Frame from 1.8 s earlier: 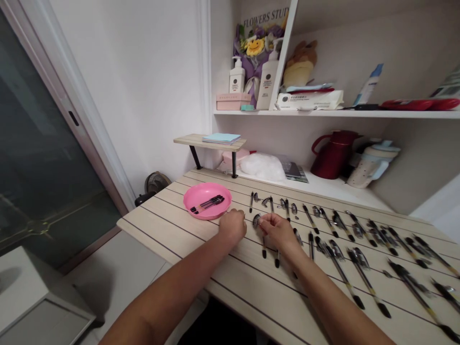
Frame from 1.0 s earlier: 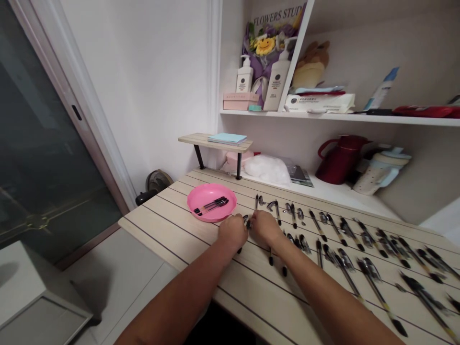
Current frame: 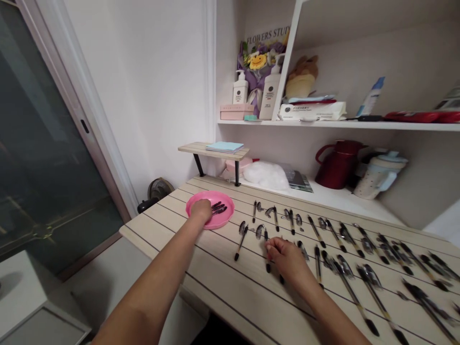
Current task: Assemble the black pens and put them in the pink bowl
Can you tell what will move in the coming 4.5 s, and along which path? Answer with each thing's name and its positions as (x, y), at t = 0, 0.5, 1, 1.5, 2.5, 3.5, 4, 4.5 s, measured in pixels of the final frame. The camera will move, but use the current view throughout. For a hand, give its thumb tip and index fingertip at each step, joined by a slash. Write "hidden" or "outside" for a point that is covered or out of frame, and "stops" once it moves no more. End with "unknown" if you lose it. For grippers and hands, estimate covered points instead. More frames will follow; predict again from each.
black pen with clear barrel: (211, 210) (275, 251) (274, 260) (273, 262) (274, 257) (271, 264) stops
clear and black pen cap: hidden (282, 239) (283, 242) (285, 239) (293, 225) (296, 234) stops
left hand: (210, 211)/(209, 210) (287, 257)/(280, 255) (285, 254)/(279, 257) (283, 250)/(285, 260) (279, 247)/(290, 252) (277, 243)/(283, 257) stops
right hand: (269, 247)/(269, 257) (284, 229)/(280, 235) (284, 228)/(284, 238) (289, 228)/(283, 229) (294, 227)/(287, 221) (283, 231)/(278, 234) (279, 232)/(279, 239) (280, 230)/(275, 234)

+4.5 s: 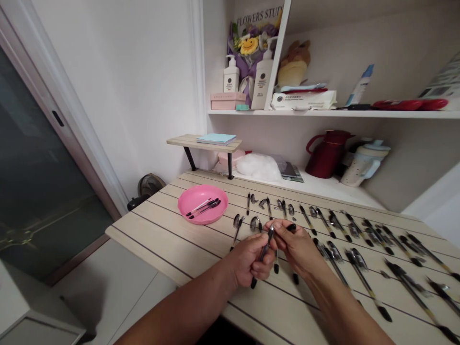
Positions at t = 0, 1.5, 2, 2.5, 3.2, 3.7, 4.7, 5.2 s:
black pen with clear barrel: (262, 257) (253, 239) (246, 238) (248, 239) (247, 235) (244, 213) (249, 203) (249, 203)
clear and black pen cap: (290, 228) (265, 193) (240, 188) (247, 185) (246, 196) stops
left hand: (267, 235)/(274, 249) (259, 222)/(257, 224) (246, 213)/(246, 219) (248, 214)/(249, 220) (246, 211)/(245, 216) (236, 207)/(234, 205) (222, 203)/(220, 196) (203, 207)/(202, 200)
right hand: (274, 222)/(269, 226) (253, 193)/(255, 198) (239, 192)/(240, 192) (243, 188)/(246, 191) (246, 195)/(246, 199) (243, 217)/(244, 219) (253, 220)/(252, 225) (256, 265)/(258, 275)

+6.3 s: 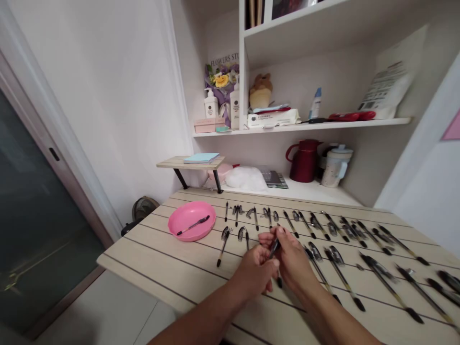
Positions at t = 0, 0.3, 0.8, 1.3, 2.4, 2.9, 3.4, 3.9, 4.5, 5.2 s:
black pen with clear barrel: (270, 257) (278, 267) (280, 274) (271, 268) (291, 298) (291, 298) (293, 297) (296, 295) (332, 324) (330, 329)
clear and black pen cap: (275, 243) (284, 242) (297, 230) (284, 228) (365, 279) (432, 283) outside outside outside outside
left hand: (277, 261)/(273, 263) (283, 253)/(281, 262) (282, 263)/(289, 263) (269, 248)/(278, 256) (297, 280)/(304, 286) (298, 280)/(303, 286) (298, 279)/(304, 285) (301, 279)/(307, 289) (346, 299)/(347, 312) (341, 302)/(338, 312)
right hand: (279, 228)/(271, 230) (284, 225)/(279, 232) (302, 218)/(296, 223) (282, 229)/(278, 227) (377, 286)/(379, 291) (439, 295)/(437, 298) outside unknown

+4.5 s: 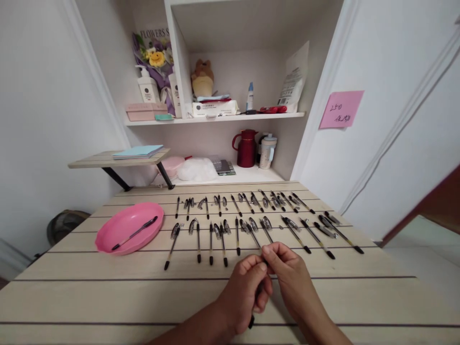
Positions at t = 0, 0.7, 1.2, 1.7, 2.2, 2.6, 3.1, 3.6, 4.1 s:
black pen with clear barrel: (257, 289) (257, 293) (258, 294) (255, 296) (256, 298) (256, 288) (292, 264) (368, 250) (371, 251)
left hand: (267, 263)/(269, 273) (264, 266)/(264, 275) (264, 267)/(266, 276) (259, 262)/(264, 272) (262, 265)/(265, 280) (254, 258)/(263, 265) (269, 247)/(276, 242) (271, 279)/(281, 294) (274, 280)/(284, 297)
right hand: (265, 248)/(265, 260) (265, 249)/(256, 250) (268, 248)/(262, 256) (260, 251)/(256, 259) (265, 244)/(264, 252) (278, 244)/(275, 246) (298, 262)/(298, 269) (370, 245)/(372, 249) (363, 232)/(362, 235)

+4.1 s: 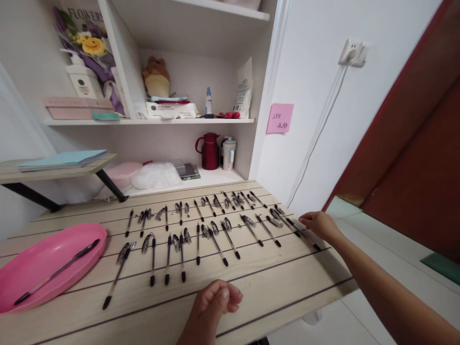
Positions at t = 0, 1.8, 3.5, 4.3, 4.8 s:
black pen with clear barrel: (59, 271) (59, 271) (171, 275) (179, 287) (161, 294)
clear and black pen cap: (88, 249) (88, 249) (185, 243) (189, 253) (201, 235)
left hand: (228, 287)/(238, 301) (240, 315)/(238, 303) (172, 281)/(170, 279) (184, 276)/(193, 269) (162, 263)/(173, 268)

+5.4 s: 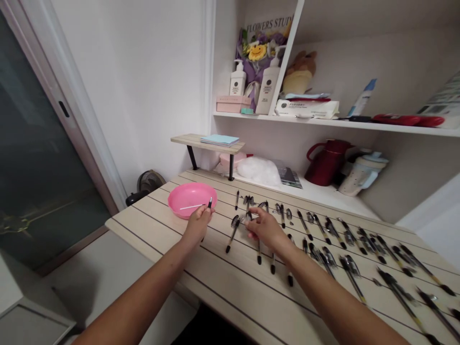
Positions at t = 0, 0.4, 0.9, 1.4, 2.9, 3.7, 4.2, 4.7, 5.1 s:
black pen with clear barrel: (206, 220) (197, 214) (205, 226) (205, 225) (246, 248) (247, 250) (245, 228) (230, 203) (230, 199)
clear and black pen cap: (251, 216) (225, 211) hidden hidden (227, 192) stops
left hand: (212, 210)/(215, 211) (203, 203)/(205, 206) (214, 210)/(216, 212) (214, 212)/(217, 213) (256, 229)/(256, 236) (255, 235)/(257, 240) (245, 211)/(246, 214) (222, 196)/(224, 199) (221, 199)/(223, 202)
right hand: (244, 224)/(245, 215) (219, 219)/(223, 213) (227, 199)/(228, 198) (225, 195)/(226, 193) (258, 219)/(254, 224) (269, 214)/(261, 217) (252, 221)/(255, 228) (238, 203)/(238, 205) (232, 200)/(231, 198)

